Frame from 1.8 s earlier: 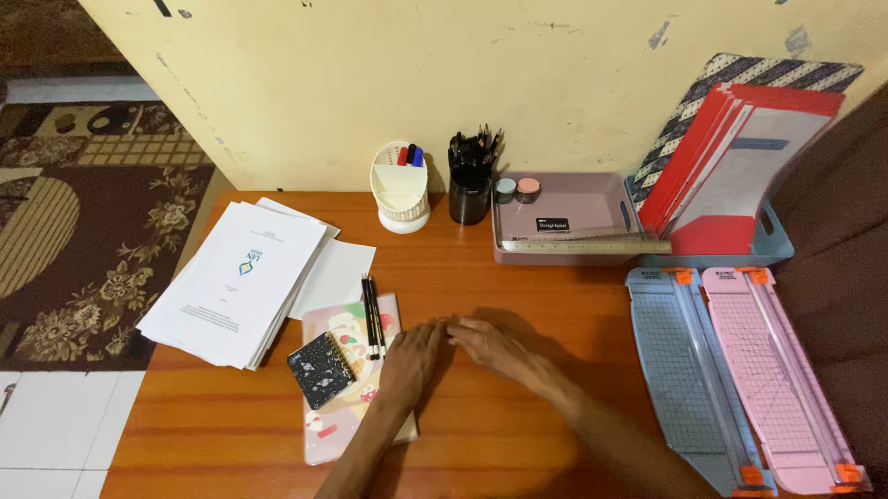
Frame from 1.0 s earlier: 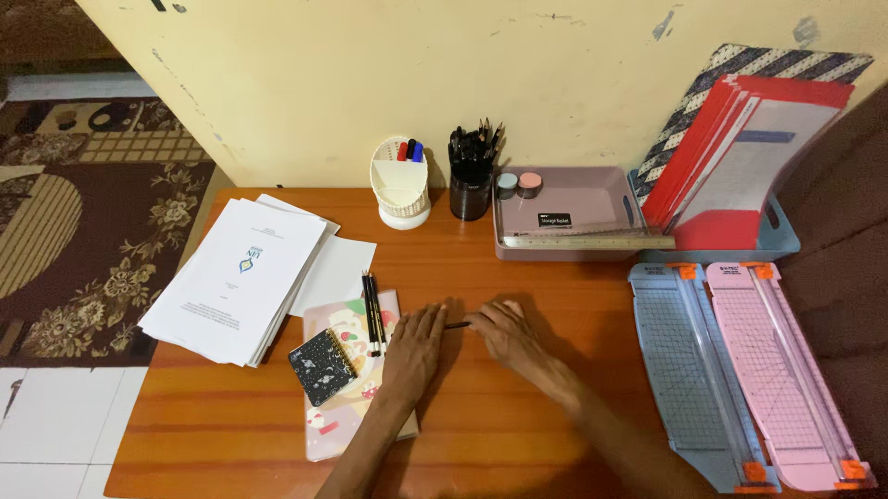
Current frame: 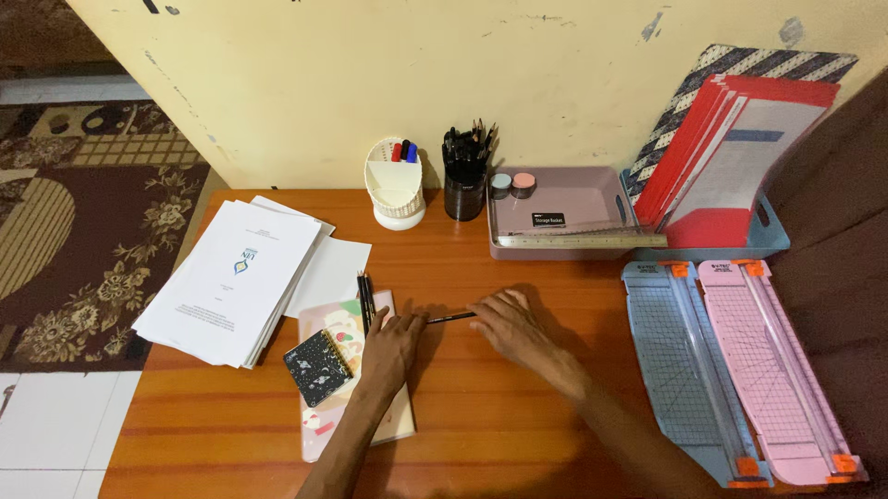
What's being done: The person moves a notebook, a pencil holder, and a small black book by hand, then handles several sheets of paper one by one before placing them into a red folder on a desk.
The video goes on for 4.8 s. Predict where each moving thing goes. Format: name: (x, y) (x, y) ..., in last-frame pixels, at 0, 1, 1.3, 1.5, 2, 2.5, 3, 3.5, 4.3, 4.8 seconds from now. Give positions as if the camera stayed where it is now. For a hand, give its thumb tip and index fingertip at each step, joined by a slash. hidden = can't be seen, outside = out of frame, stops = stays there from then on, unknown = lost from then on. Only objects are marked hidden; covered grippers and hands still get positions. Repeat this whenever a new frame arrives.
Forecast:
black pencil: (455, 316) (459, 313) (459, 311) (459, 312) (460, 308) (535, 166) (496, 100) (483, 123) (477, 113) (479, 117)
left hand: (406, 335)/(421, 310) (408, 332)/(419, 309) (411, 331)/(421, 306) (410, 332)/(421, 310) (415, 330)/(422, 307) (412, 329)/(413, 310) (399, 330)/(399, 313) (398, 324)/(397, 309) (391, 323)/(388, 305) (387, 320)/(383, 301)
right hand: (475, 327)/(472, 306) (498, 313)/(495, 304) (490, 313)/(486, 300) (490, 313)/(485, 301) (500, 308)/(482, 294) (556, 171)/(564, 164) (506, 87)/(515, 89) (482, 98)/(489, 101) (486, 105)/(480, 89) (487, 117)/(476, 111)

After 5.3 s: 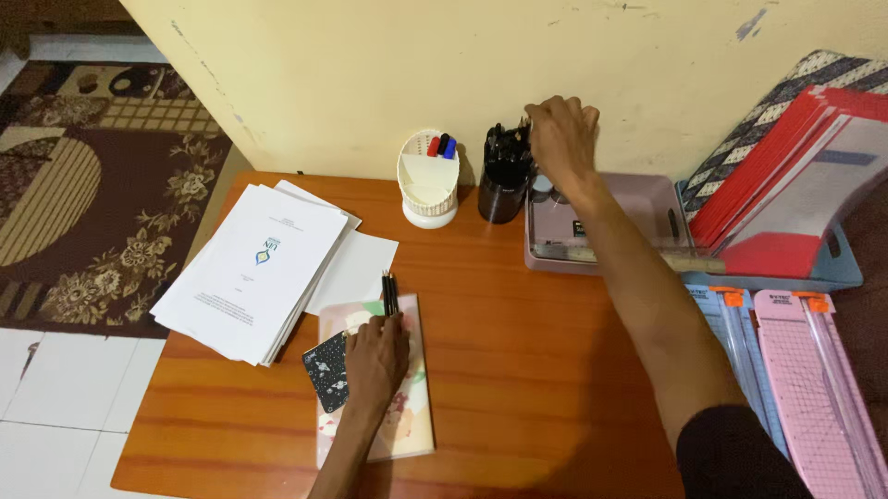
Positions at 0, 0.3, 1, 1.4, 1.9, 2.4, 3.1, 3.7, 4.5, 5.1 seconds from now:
black pencil: (394, 299) (394, 299) (429, 329) (460, 313) (484, 301) (480, 306) (490, 321) (480, 317) (489, 316) (544, 177)
left hand: (402, 331)/(396, 315) (409, 337)/(388, 329) (432, 349)/(417, 339) (441, 341)/(437, 334) (437, 344)/(445, 322) (425, 342)/(438, 318) (438, 335)/(460, 300) (434, 347)/(452, 312) (439, 345)/(456, 316) (414, 315)/(401, 288)
right hand: (539, 123)/(527, 110) (493, 200)/(487, 193) (469, 329)/(444, 314) (480, 327)/(476, 312) (528, 295)/(520, 289) (530, 324)/(522, 301) (523, 344)/(517, 340) (528, 335)/(507, 316) (529, 330)/(524, 317) (596, 182)/(596, 183)

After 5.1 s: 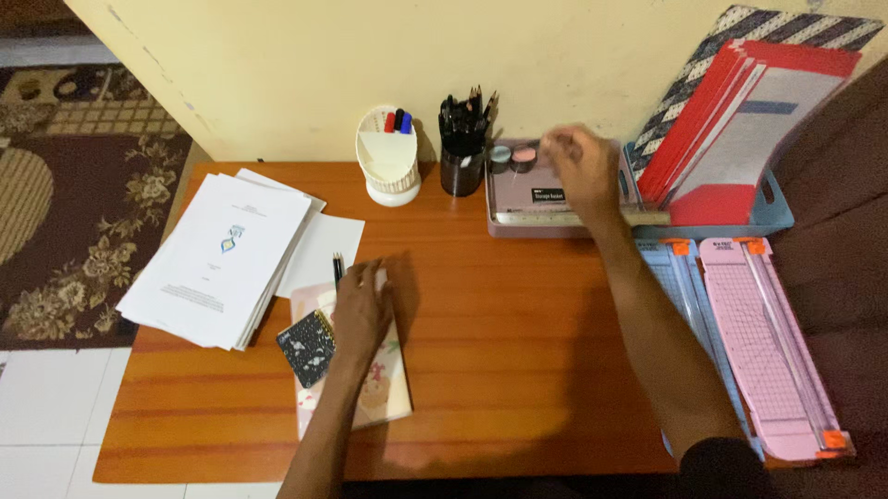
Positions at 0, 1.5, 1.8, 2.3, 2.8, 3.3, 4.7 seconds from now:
black pencil: (508, 150) (479, 111) (480, 110) (480, 113) (479, 116) hidden hidden
black pencil: (340, 273) (340, 273) (340, 273) (340, 273) (355, 280) (357, 291) (438, 311)
left hand: (391, 283)/(377, 258) (354, 305)/(340, 306) (356, 306)/(341, 306) (356, 306)/(341, 306) (356, 309)/(347, 319) (358, 311)/(352, 314) (400, 331)/(410, 302)
right hand: (550, 143)/(551, 144) (480, 98)/(483, 99) (476, 88)/(482, 90) (471, 95)/(477, 103) (472, 106)/(480, 88) (425, 282)/(427, 274) (467, 313)/(458, 297)

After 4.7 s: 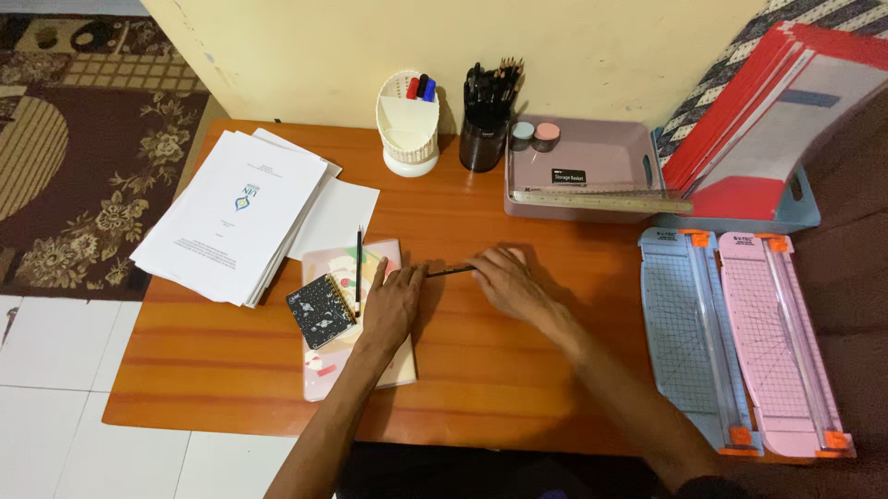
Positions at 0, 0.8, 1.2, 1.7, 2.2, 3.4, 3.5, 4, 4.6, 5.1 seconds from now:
black pencil: (451, 270) (473, 245) (524, 89) (511, 78) (511, 72) hidden hidden hidden hidden hidden
black pencil: (358, 270) (358, 270) (358, 270) (358, 270) (356, 235) (434, 287) (437, 291) (439, 275) (475, 302) (461, 291)
left hand: (408, 291)/(420, 263) (430, 279)/(437, 253) (358, 267)/(344, 256) (360, 271)/(348, 271) (360, 269)/(352, 268) (432, 307)/(424, 290) (431, 305)/(426, 292) (466, 304)/(457, 271) (424, 305)/(432, 267) (448, 306)/(446, 282)
right hand: (477, 277)/(468, 261) (510, 221)/(504, 223) (529, 79)/(534, 73) (512, 52)/(519, 49) (511, 48)/(518, 47) (467, 297)/(443, 279) (470, 297)/(450, 279) (483, 299)/(475, 289) (485, 304)/(487, 318) (481, 307)/(464, 289)

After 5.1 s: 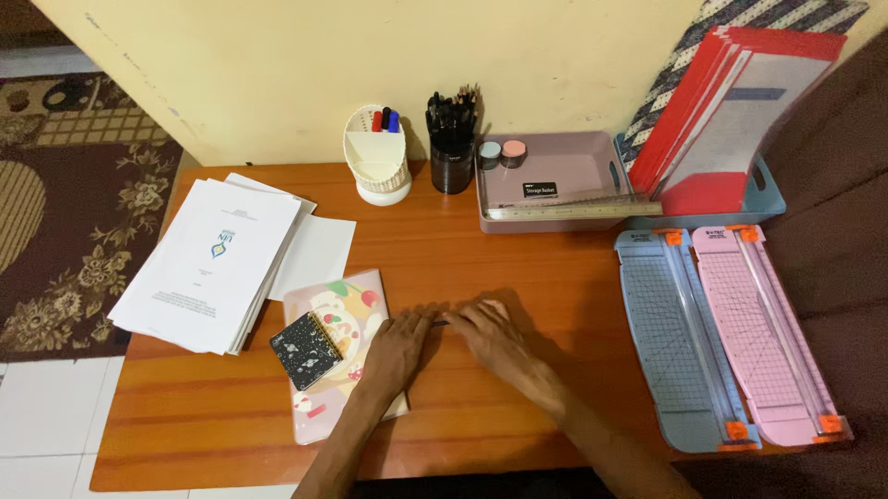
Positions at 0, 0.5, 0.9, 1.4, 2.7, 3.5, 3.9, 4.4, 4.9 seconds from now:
black pencil: (443, 320) (463, 306) (508, 131) (476, 85) hidden hidden hidden hidden hidden
left hand: (435, 333)/(430, 310) (432, 331)/(431, 311) (423, 318)/(417, 291) (420, 315)/(417, 285) (425, 302)/(424, 269) (459, 190)/(423, 166) (458, 195)/(427, 175) (461, 197)/(429, 179) (466, 192)/(427, 173)
right hand: (469, 330)/(450, 313) (493, 301)/(486, 295) (510, 118)/(507, 117) (474, 74)/(479, 79) (427, 164)/(485, 124) (427, 161)/(483, 126) (433, 165)/(477, 127) stops

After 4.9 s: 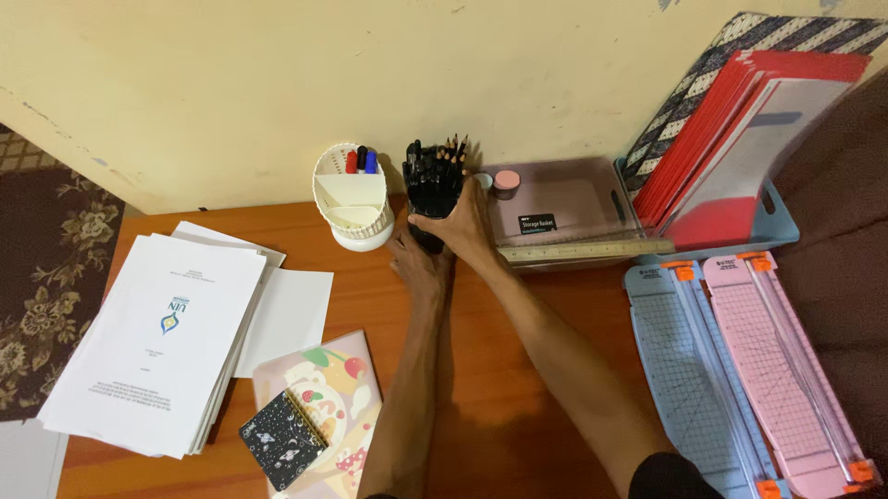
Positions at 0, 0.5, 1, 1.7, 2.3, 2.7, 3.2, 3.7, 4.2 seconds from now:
black pencil holder: (433, 205) (494, 173) (589, 159) (590, 164) (604, 164) (596, 174) stops
white marker holder: (354, 201) (354, 201) (354, 201) (354, 201) (354, 201) (354, 201) (345, 202) (412, 166) (550, 180)
left hand: (454, 237)/(410, 219) (507, 218)/(460, 195) (584, 209)/(543, 186) (582, 203)/(550, 189) (575, 209)/(546, 187) (412, 209)/(378, 198) (335, 227)/(319, 220) (397, 190)/(373, 183) (525, 202)/(506, 186)
right hand: (413, 220)/(460, 175) (470, 192)/(522, 140) (562, 175)/(610, 126) (570, 178)/(612, 139) (592, 182)/(634, 159) (472, 214)/(483, 194) (369, 219)/(377, 215) (440, 185)/(443, 188) (569, 200)/(560, 197)

